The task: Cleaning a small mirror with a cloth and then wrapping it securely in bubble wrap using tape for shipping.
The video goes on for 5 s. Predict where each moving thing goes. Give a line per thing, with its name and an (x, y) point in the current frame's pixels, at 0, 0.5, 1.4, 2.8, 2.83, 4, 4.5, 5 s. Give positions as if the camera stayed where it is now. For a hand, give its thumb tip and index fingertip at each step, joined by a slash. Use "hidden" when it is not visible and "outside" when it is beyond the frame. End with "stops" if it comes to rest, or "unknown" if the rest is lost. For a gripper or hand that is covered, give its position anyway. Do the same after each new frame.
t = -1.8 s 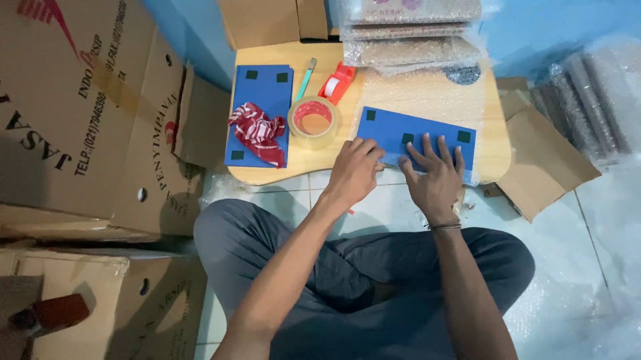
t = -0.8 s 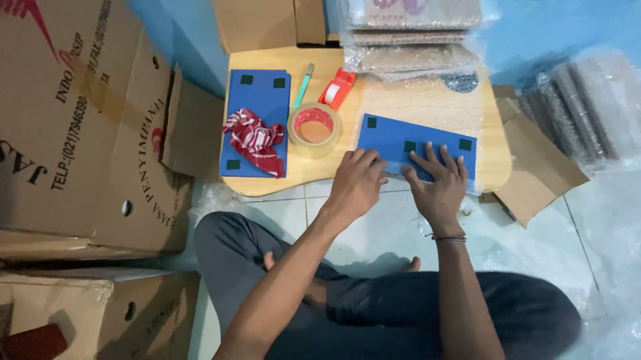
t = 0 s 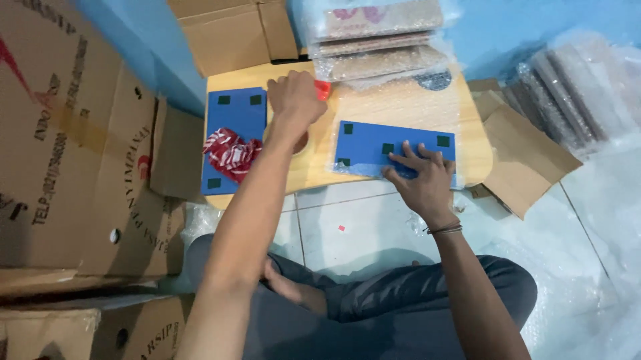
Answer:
red tape dispenser: (319, 90) (348, 93) (380, 137) (376, 135) (376, 135) (379, 131) (382, 134) (376, 120)
small strip of clear tape: hidden hidden hidden (401, 139) (402, 138) (411, 144) (412, 147) (413, 137)
left hand: (317, 105)/(308, 93) (349, 108)/(342, 76) (377, 144)/(375, 108) (375, 141)/(371, 111) (375, 140)/(371, 110) (374, 138)/(368, 106) (376, 142)/(369, 109) (367, 132)/(356, 105)
right hand: (382, 167)/(388, 158) (382, 173)/(392, 157) (406, 134)/(398, 128) (413, 137)/(404, 150) (415, 137)/(405, 149) (418, 140)/(419, 153) (414, 147)/(420, 154) (396, 165)/(422, 143)

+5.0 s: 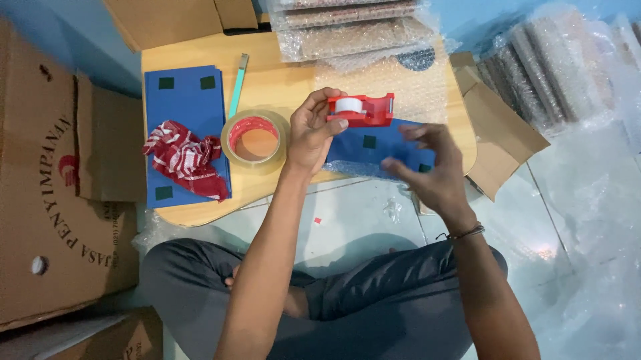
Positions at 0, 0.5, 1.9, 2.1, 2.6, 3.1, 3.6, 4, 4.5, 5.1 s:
blue-backed rectangular mirror: (379, 146) (375, 148) (374, 159) stops
clear bubble wrap sheet: (383, 88) (398, 97) (379, 108) (380, 109) (384, 112) (386, 112) (384, 110) (380, 111) stops
red tape dispenser: (361, 110) (353, 104) (257, 94) stops
small strip of clear tape: (405, 131) (394, 136) (392, 146) (389, 144) (369, 156) (365, 177) (366, 177) (362, 177) hidden hidden
left hand: (352, 126)/(337, 93) (346, 122)/(323, 90) (395, 141)/(386, 140) (397, 136)/(389, 135) (382, 144)/(375, 143) (367, 170)/(361, 169) (366, 167)/(361, 165) (364, 170)/(360, 155) (369, 177)/(354, 159) (363, 181)/(361, 162)
right hand: (385, 164)/(414, 137) (376, 178)/(399, 139) (371, 191)/(393, 144) (370, 192)/(397, 136) (370, 186)/(398, 137) (374, 182)/(401, 131) (364, 184)/(395, 132) (361, 187)/(393, 140) (362, 186)/(392, 140) (382, 171)/(391, 139)

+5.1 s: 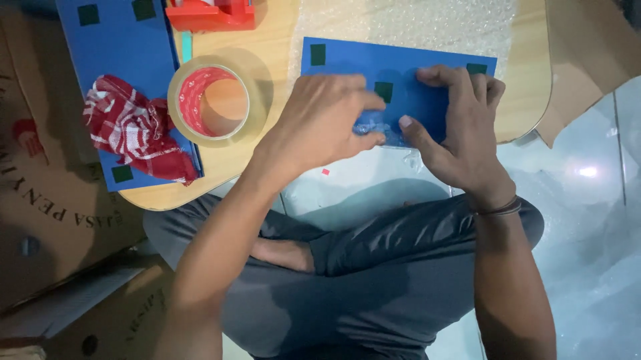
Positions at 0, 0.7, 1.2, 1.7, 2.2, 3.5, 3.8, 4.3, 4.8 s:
clear bubble wrap sheet: (404, 26) (405, 19) (411, 7) (385, 139) stops
red tape dispenser: (210, 13) (210, 13) (210, 13) outside (340, 215) (334, 190) stops
left hand: (376, 136)/(375, 108) (369, 144)/(380, 106) (351, 156)/(368, 104) (214, 23)/outside (333, 228)/(335, 200) (334, 203)/(333, 176) stops
right hand: (404, 124)/(423, 73) (408, 117)/(425, 72) (418, 109)/(426, 69) (408, 114)/(417, 82) (387, 203)/(372, 191) (368, 195)/(371, 205) (367, 194)/(369, 204) (364, 196)/(367, 204) (364, 197)/(371, 209)

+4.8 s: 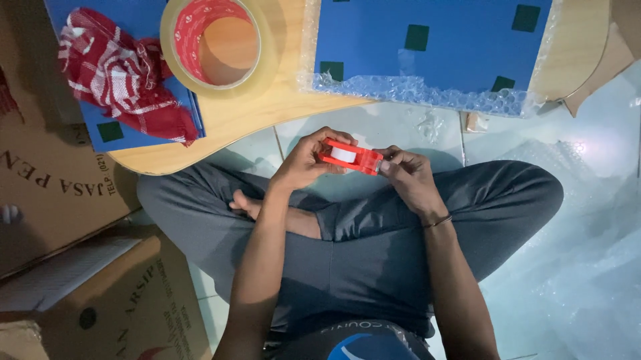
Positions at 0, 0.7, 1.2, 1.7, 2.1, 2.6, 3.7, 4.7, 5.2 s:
blue-backed rectangular mirror: (429, 41) (429, 41) (429, 41) (429, 41) (429, 41) (429, 41) (433, 29) stops
clear bubble wrap sheet: (421, 93) (421, 93) (421, 93) (421, 93) (421, 93) (421, 93) outside outside outside
red tape dispenser: (351, 157) (352, 157) (341, 170) (95, 49) (113, 41) stops
small strip of clear tape: (383, 165) (385, 166) (378, 161) (382, 165) (410, 170) (415, 185) (495, 77) (497, 58) hidden
left hand: (347, 171)/(346, 142) (346, 175)/(347, 144) (338, 192)/(335, 150) (133, 60)/(38, 38) (240, 150)/(225, 150) (414, 179)/(427, 176) (477, 78)/(476, 73) (481, 60)/(482, 17) (523, 16)/(497, 20)
right hand: (380, 163)/(387, 176) (382, 166)/(387, 175) (394, 159)/(387, 165) (385, 166)/(380, 161) (409, 174)/(411, 160) (410, 191)/(411, 175) (488, 70)/(512, 42) (457, 86)/(499, 61) (467, 89)/(501, 53)

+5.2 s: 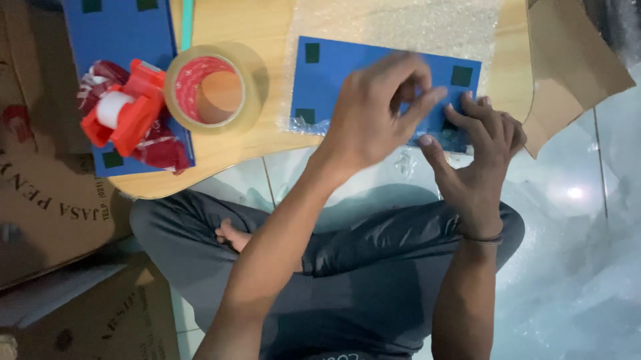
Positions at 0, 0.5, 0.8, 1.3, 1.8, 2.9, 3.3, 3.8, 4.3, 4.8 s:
blue-backed rectangular mirror: (383, 95) (392, 95) (393, 127) (394, 119) (396, 115) (419, 142) (433, 67) (416, 91) (413, 92) (408, 84)
clear bubble wrap sheet: (397, 25) (409, 13) (413, 35) (415, 24) (416, 18) (417, 48) (430, 47) (417, 70) (412, 70) (411, 60)
left hand: (439, 96)/(421, 98) (345, 144)/(352, 120) (344, 157)/(350, 145) (343, 150)/(351, 139) (339, 146)/(351, 123) (332, 155)/(336, 130) (342, 88)/(325, 50) (344, 102)/(319, 36) (347, 108)/(329, 40) (349, 102)/(333, 36)
right hand: (418, 141)/(442, 114) (420, 152)/(449, 117) (440, 169)/(452, 148) (463, 166)/(501, 131) (412, 188)/(449, 125) (502, 161)/(495, 140) (507, 89)/(513, 107) (491, 100)/(548, 112) (433, 34)/(437, 13) (438, 10)/(438, 12)

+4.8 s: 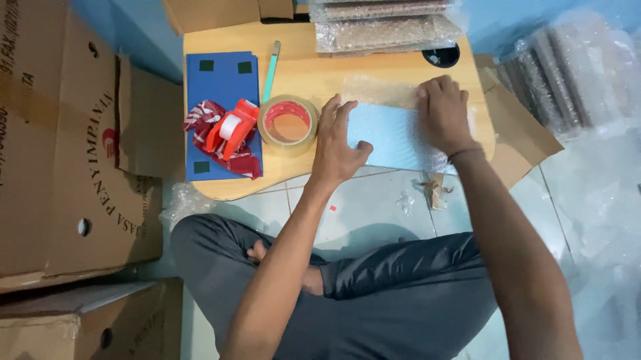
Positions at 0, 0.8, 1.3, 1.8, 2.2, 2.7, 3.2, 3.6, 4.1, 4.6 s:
blue-backed rectangular mirror: (403, 138) (404, 140) (407, 145) (402, 144) (406, 143) (403, 153) (405, 149) (408, 149) (409, 146) (400, 153)
clear bubble wrap sheet: (403, 126) (404, 138) (407, 143) (402, 142) (406, 141) (403, 151) (405, 148) (408, 147) (409, 144) (400, 151)
left hand: (365, 144)/(355, 104) (362, 145)/(355, 106) (363, 150)/(361, 95) (362, 149)/(358, 117) (365, 147)/(357, 120) (388, 127)/(383, 118) (382, 128)/(379, 121) (386, 128)/(383, 120) (383, 124)/(382, 116) (383, 130)/(375, 120)
right hand: (419, 94)/(419, 96) (419, 108)/(421, 114) (415, 111)/(422, 122) (409, 116)/(417, 121) (409, 117)/(418, 121) (403, 125)/(410, 120) (431, 130)/(443, 122) (432, 128)/(441, 125) (434, 125)/(444, 122) (415, 135)/(424, 125)

